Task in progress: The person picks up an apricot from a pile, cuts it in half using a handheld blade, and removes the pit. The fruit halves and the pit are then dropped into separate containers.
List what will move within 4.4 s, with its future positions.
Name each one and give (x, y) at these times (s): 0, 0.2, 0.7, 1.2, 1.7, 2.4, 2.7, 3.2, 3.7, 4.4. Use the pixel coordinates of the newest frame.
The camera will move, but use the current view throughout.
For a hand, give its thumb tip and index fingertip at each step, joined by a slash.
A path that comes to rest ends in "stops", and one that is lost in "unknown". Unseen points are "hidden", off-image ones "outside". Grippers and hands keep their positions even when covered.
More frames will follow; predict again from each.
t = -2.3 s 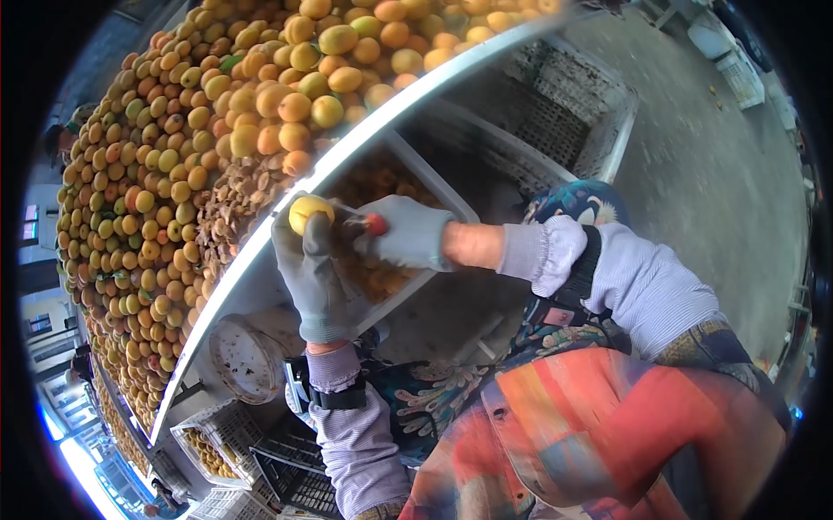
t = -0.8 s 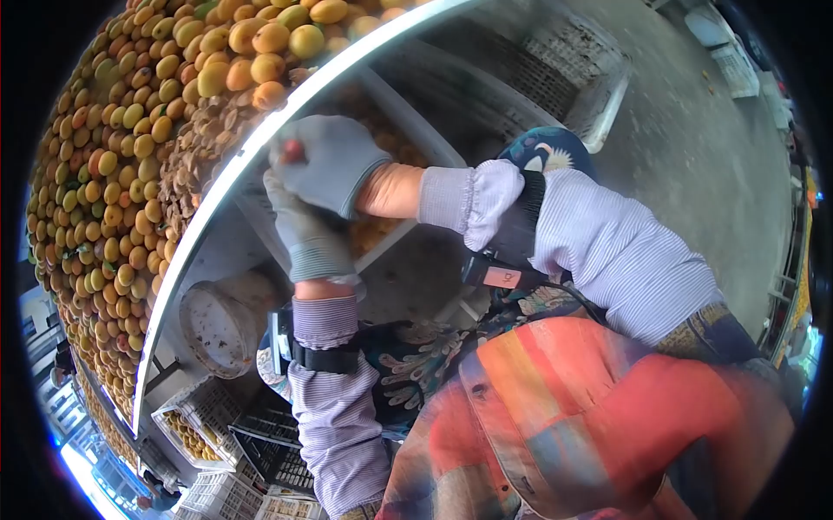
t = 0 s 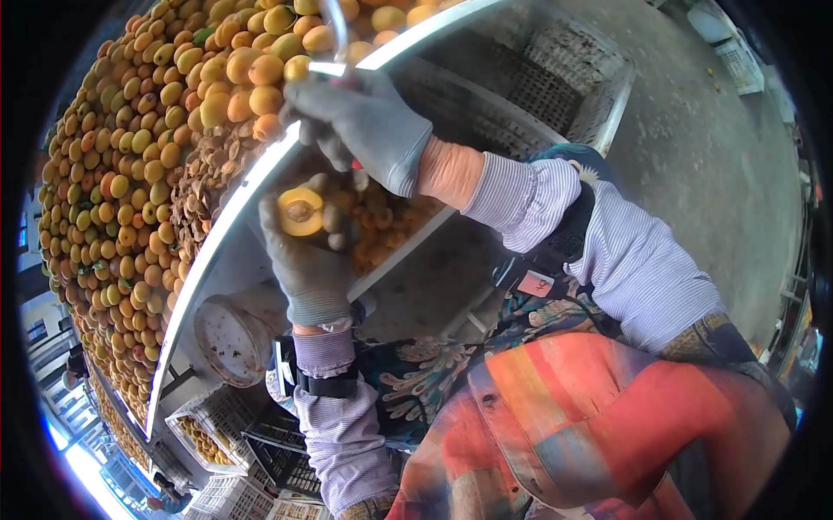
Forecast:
red-handled knife with scoop end: (344, 104) (343, 92) (336, 100) (348, 113) (333, 122) (378, 60) (393, 50) (397, 48) (378, 83) (328, 143)
yellow-orange apricot: (301, 212) (335, 206) (337, 204) (343, 211) (331, 214) (230, 202) hidden hidden hidden hidden
yellow apricot: hidden hidden hidden hidden hidden hidden (146, 231) (142, 208) (173, 190) (252, 155)
left hand: (259, 202)/(307, 181) (320, 185)/(330, 172) (363, 205)/(320, 179) (304, 184)/(359, 184) (309, 188)/(347, 186) (205, 202)/(240, 160) (152, 204)/(163, 200) (152, 189)/(154, 192) (216, 109)/(196, 105) (252, 169)/(222, 128)
right hand: (288, 103)/(294, 130) (288, 59)/(285, 98) (297, 60)/(292, 100) (318, 71)/(316, 103) (302, 78)/(303, 106) (369, 0)/(352, 25) outside/(355, 26) (368, 6)/(352, 31) (338, 45)/(334, 72) (296, 171)/(293, 177)

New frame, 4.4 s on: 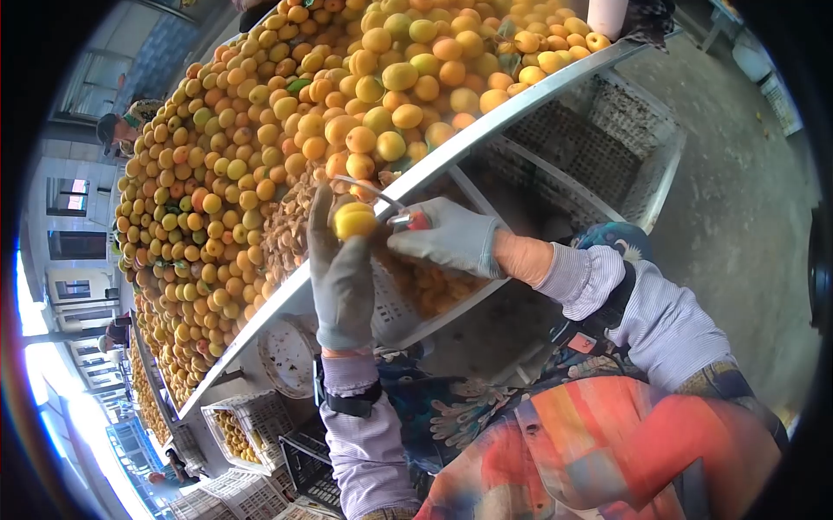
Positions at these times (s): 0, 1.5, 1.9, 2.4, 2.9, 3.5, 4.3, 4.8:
red-handled knife with scoop end: (415, 221) (431, 251) (424, 253) (424, 250) (425, 250) (428, 259) (426, 256) (429, 262)
yellow apricot: (354, 221) (385, 246) (379, 244) (380, 240) (387, 239) (393, 243) (394, 235) (406, 241)
left hand: (354, 233)/(328, 192) (388, 262)/(376, 213) (383, 255)/(376, 217) (385, 253)/(377, 217) (393, 250)/(383, 215) (397, 250)/(399, 224) (395, 239)/(397, 227) (407, 240)/(409, 232)
right hand: (390, 241)/(385, 242) (411, 267)/(420, 264) (406, 272)/(410, 269) (406, 272)/(411, 271) (404, 271)/(413, 270) (412, 276)/(413, 276) (413, 269)/(418, 271) (415, 277)/(421, 279)

